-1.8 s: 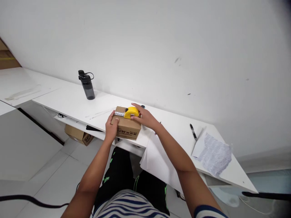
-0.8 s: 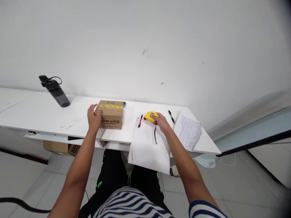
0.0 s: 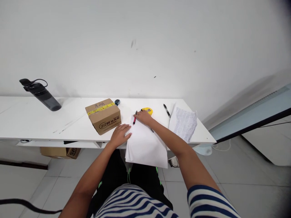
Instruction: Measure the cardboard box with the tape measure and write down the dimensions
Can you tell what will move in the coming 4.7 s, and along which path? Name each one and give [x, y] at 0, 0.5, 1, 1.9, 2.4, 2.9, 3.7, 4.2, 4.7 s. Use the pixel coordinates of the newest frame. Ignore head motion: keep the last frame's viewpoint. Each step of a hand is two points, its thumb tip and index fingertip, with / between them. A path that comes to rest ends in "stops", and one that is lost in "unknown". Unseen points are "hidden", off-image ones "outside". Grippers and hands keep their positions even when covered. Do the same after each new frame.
small cardboard box with yellow tape: [103, 116] [103, 116] [103, 116] [103, 116] [103, 116] [103, 116] [104, 117] [108, 120] [110, 123]
yellow tape measure: [147, 111] [147, 111] [147, 111] [147, 111] [147, 111] [147, 111] [146, 113] [121, 99] [93, 111]
red pen: [135, 118] [141, 120] [139, 121] [140, 121] [140, 121] [141, 121] [121, 122] stops
left hand: [131, 134]/[132, 128] [131, 133]/[132, 128] [131, 133]/[132, 128] [131, 133]/[132, 128] [131, 133]/[131, 128] [131, 133]/[132, 128] [99, 121]/[85, 115] [94, 117]/[92, 111] [92, 117]/[90, 111]
right hand: [139, 117]/[135, 117] [136, 116]/[134, 122] [133, 120]/[134, 125] [134, 119]/[136, 125] [134, 120]/[136, 125] [136, 119]/[136, 125] [145, 110]/[150, 112] [119, 102]/[124, 94] [95, 112]/[91, 106]

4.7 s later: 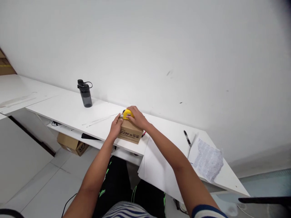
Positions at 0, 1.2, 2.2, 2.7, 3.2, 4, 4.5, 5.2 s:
small cardboard box with yellow tape: [130, 129] hidden [133, 127] [132, 127] [131, 129] [120, 134] [123, 135] [125, 132]
yellow tape measure: [127, 114] [132, 111] [151, 126] [141, 119] [129, 111] [116, 117] [116, 118] [129, 115]
right hand: [128, 116]/[126, 109] [130, 110]/[132, 102] [149, 128]/[150, 117] [139, 122]/[142, 109] [128, 112]/[129, 100] [115, 120]/[116, 106] [115, 121]/[113, 108] [129, 119]/[127, 110]

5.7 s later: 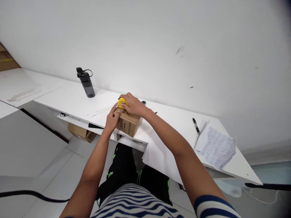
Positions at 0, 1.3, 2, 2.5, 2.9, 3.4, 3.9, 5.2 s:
small cardboard box with yellow tape: [129, 122] [132, 120] [133, 118] [134, 119] [134, 118] [135, 114] stops
yellow tape measure: [122, 104] [149, 116] [149, 117] [159, 122] [152, 118] [166, 134] [164, 142] [161, 138]
red pen: [156, 113] [156, 113] [156, 113] [156, 113] [156, 113] [156, 113] [156, 113] [167, 126]
left hand: [119, 111]/[118, 104] [124, 111]/[126, 108] [123, 110]/[127, 103] [123, 110]/[126, 103] [123, 110]/[126, 103] [131, 123]/[127, 110] [168, 147]/[167, 137] [163, 143]/[161, 135]
right hand: [123, 105]/[119, 98] [145, 118]/[145, 110] [146, 119]/[148, 106] [156, 125]/[157, 112] [150, 121]/[152, 108] [158, 132]/[170, 118] [175, 122]/[169, 116] [159, 122]/[158, 127]

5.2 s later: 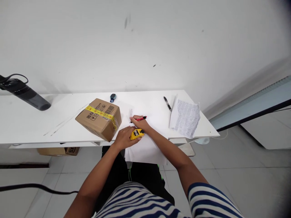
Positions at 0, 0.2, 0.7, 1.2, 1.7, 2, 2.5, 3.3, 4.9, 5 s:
small cardboard box with yellow tape: [99, 119] [99, 119] [99, 119] [99, 119] [99, 119] [99, 119] [99, 119] [99, 119] [100, 126] [98, 127]
yellow tape measure: [137, 134] [137, 134] [137, 134] [137, 134] [137, 134] [137, 134] [136, 135] [92, 116] [77, 108] [80, 103]
red pen: [140, 119] [140, 119] [140, 119] [141, 119] [141, 119] [141, 118] [141, 117] [129, 122] stops
left hand: [139, 138]/[137, 130] [140, 138]/[137, 130] [139, 138]/[137, 130] [139, 139]/[138, 130] [140, 139]/[138, 131] [140, 139]/[138, 131] [140, 139]/[137, 131] [62, 128]/[64, 111] [87, 124]/[80, 116] [88, 129]/[79, 120]
right hand: [130, 118]/[132, 123] [131, 118]/[131, 123] [131, 118]/[132, 123] [132, 118]/[133, 124] [132, 118]/[135, 123] [133, 117]/[136, 123] [139, 114]/[138, 111] [83, 128]/[95, 108] [75, 112]/[81, 101] [76, 104]/[83, 96]

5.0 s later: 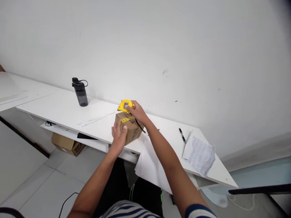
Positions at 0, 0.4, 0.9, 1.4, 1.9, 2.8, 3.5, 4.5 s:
small cardboard box with yellow tape: [129, 128] [127, 130] [130, 127] [129, 130] [121, 134] [124, 133] [123, 129] [124, 129]
yellow tape measure: [126, 106] [126, 110] [148, 125] [127, 109] [134, 118] [118, 116] [149, 125] [147, 125]
left hand: [124, 125]/[118, 117] [123, 116]/[122, 112] [123, 117]/[123, 112] [120, 119]/[121, 113] [104, 134]/[104, 131] [115, 123]/[113, 116] stops
right hand: [126, 106]/[128, 102] [125, 113]/[128, 106] [149, 130]/[150, 121] [128, 112]/[130, 105] [136, 118]/[135, 117] [120, 120]/[118, 111] [152, 130]/[151, 123] [149, 129]/[148, 121]

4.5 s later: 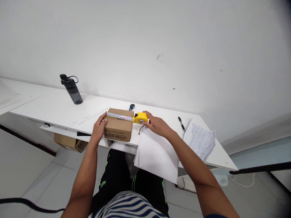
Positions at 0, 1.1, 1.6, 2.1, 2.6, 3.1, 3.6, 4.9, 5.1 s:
yellow tape measure: [140, 118] [107, 111] [130, 142] [146, 144] [149, 147] stops
red pen: [153, 123] [153, 123] [153, 123] [152, 114] [158, 128] stops
left hand: [106, 119]/[106, 112] [106, 118]/[100, 110] [134, 148]/[135, 135] [150, 148]/[148, 140] [152, 150]/[151, 137] stops
right hand: [143, 123]/[142, 114] [110, 117]/[110, 108] [136, 145]/[134, 133] [155, 119]/[154, 118] [149, 124]/[151, 131] stops

